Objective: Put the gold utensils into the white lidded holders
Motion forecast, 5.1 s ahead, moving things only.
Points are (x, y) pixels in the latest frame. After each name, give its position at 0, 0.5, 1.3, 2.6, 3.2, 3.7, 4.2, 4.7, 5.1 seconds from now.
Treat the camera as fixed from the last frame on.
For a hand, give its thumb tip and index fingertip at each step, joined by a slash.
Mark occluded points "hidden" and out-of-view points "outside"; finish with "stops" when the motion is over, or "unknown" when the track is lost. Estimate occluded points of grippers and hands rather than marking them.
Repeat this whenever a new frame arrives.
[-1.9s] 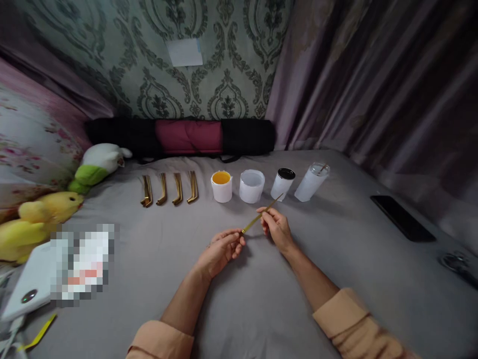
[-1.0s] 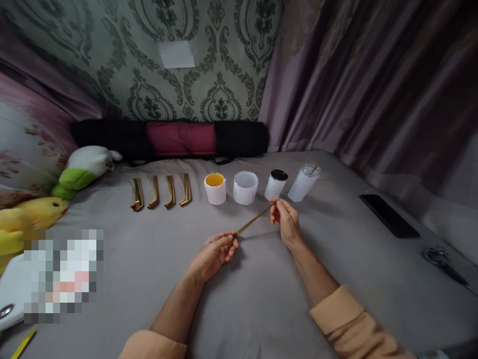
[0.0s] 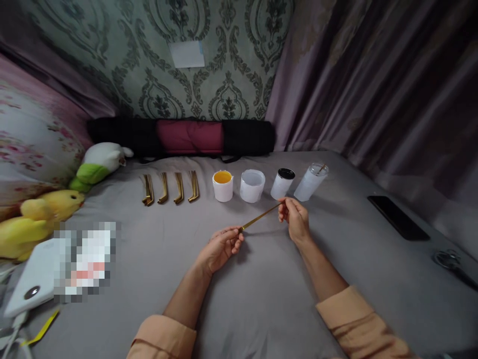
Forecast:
gold metal utensil with bent tip: (262, 215) (263, 215) (313, 197) (360, 163) (349, 155) (336, 162) (330, 167) (327, 170) (326, 169)
right hand: (288, 199)/(280, 201) (290, 199)/(282, 202) (350, 184)/(344, 186) (408, 152)/(396, 148) (393, 133)/(377, 135) (358, 143)/(346, 146) (342, 152)/(333, 155) (338, 157)/(329, 159) (337, 159)/(328, 164)

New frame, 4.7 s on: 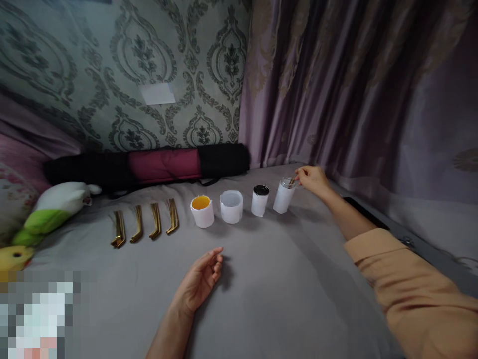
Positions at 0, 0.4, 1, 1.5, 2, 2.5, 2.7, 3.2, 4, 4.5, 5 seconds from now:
right hand: (300, 170)/(294, 173) (299, 172)/(293, 178) (296, 175)/(292, 179) (296, 174)/(292, 179) (296, 173)/(292, 178) (298, 173)/(293, 177) (300, 172)/(295, 176) (308, 171)/(304, 176) (293, 196)/(291, 201) (254, 218)/(253, 224) (236, 228)/(235, 234)

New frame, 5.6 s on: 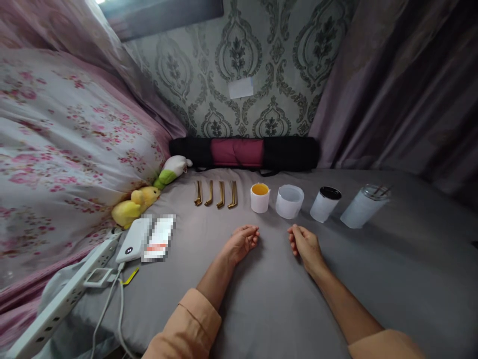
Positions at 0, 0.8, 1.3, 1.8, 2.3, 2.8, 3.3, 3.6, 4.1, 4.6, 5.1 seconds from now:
left hand: (258, 229)/(257, 228) (238, 211)/(238, 211) (233, 205)/(235, 203) (237, 204)/(236, 203) (238, 203)/(236, 203) (236, 204)/(235, 204) (236, 204)/(236, 204) (236, 204)/(236, 204) (236, 203)/(236, 204) (239, 201)/(239, 203) (242, 201)/(242, 203)

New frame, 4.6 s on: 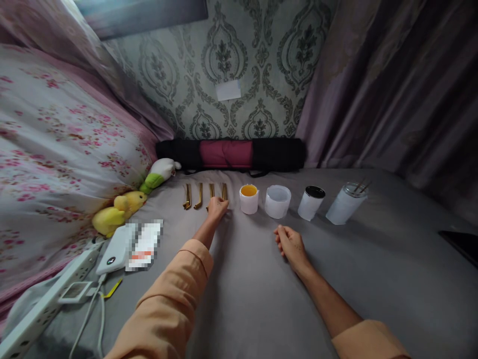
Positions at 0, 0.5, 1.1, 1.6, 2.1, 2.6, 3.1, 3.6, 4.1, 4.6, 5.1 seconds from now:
gold metal utensil with bent tip: (226, 194) (227, 196) (227, 198) (228, 199) (229, 202) (235, 189) (257, 198) (271, 212) (285, 219) (286, 222) (289, 222)
left hand: (228, 203)/(228, 205) (231, 203)/(231, 205) (234, 211)/(234, 208) (236, 212)/(236, 210) (238, 216)/(239, 212) (244, 222)/(247, 215) (251, 228)/(256, 221) (254, 232)/(261, 225) (258, 235)/(263, 227) (258, 233)/(263, 227) (257, 228)/(257, 222)
right hand: (279, 227)/(274, 233) (279, 227)/(274, 234) (278, 227)/(274, 234) (277, 227)/(274, 234) (278, 226)/(274, 234) (278, 226)/(273, 227) (276, 230)/(275, 225) (273, 230)/(272, 222) (275, 228)/(272, 221) (279, 224)/(273, 223) (282, 223)/(277, 222)

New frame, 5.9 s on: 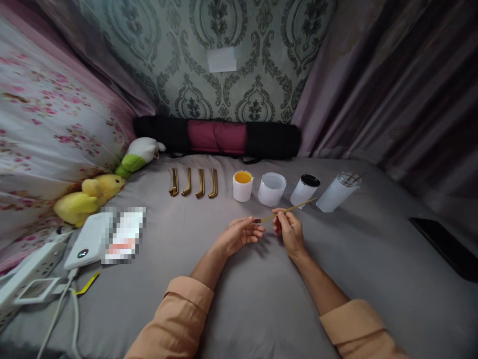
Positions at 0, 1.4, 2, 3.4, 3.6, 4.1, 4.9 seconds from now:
gold metal utensil with bent tip: (286, 210) (284, 218) (285, 218) (288, 221) (295, 221) (341, 213) (401, 179)
left hand: (254, 217)/(261, 221) (262, 230)/(266, 229) (262, 229)/(267, 229) (258, 227)/(265, 227) (257, 226)/(264, 225) (255, 224)/(261, 223) (254, 224)/(260, 223)
right hand: (280, 212)/(274, 213) (294, 210)/(286, 212) (316, 206)/(306, 206) (323, 207)/(315, 210) (334, 207)/(326, 209) (395, 200)/(386, 202) outside/(469, 158)

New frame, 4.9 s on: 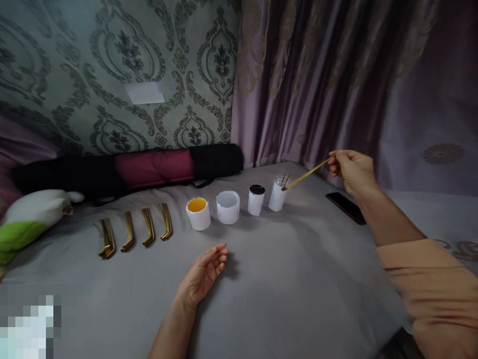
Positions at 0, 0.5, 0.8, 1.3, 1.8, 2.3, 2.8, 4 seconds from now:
gold metal utensil with bent tip: (307, 175) (307, 159) (301, 162) (292, 169) (286, 172) (283, 173) (283, 176) (282, 178)
right hand: (337, 152)/(330, 155) (335, 136)/(327, 138) (326, 136)/(318, 138) (307, 143)/(300, 147) (296, 151)/(290, 154) (288, 159)/(283, 161) (285, 164)/(282, 166) (284, 170)/(281, 170)

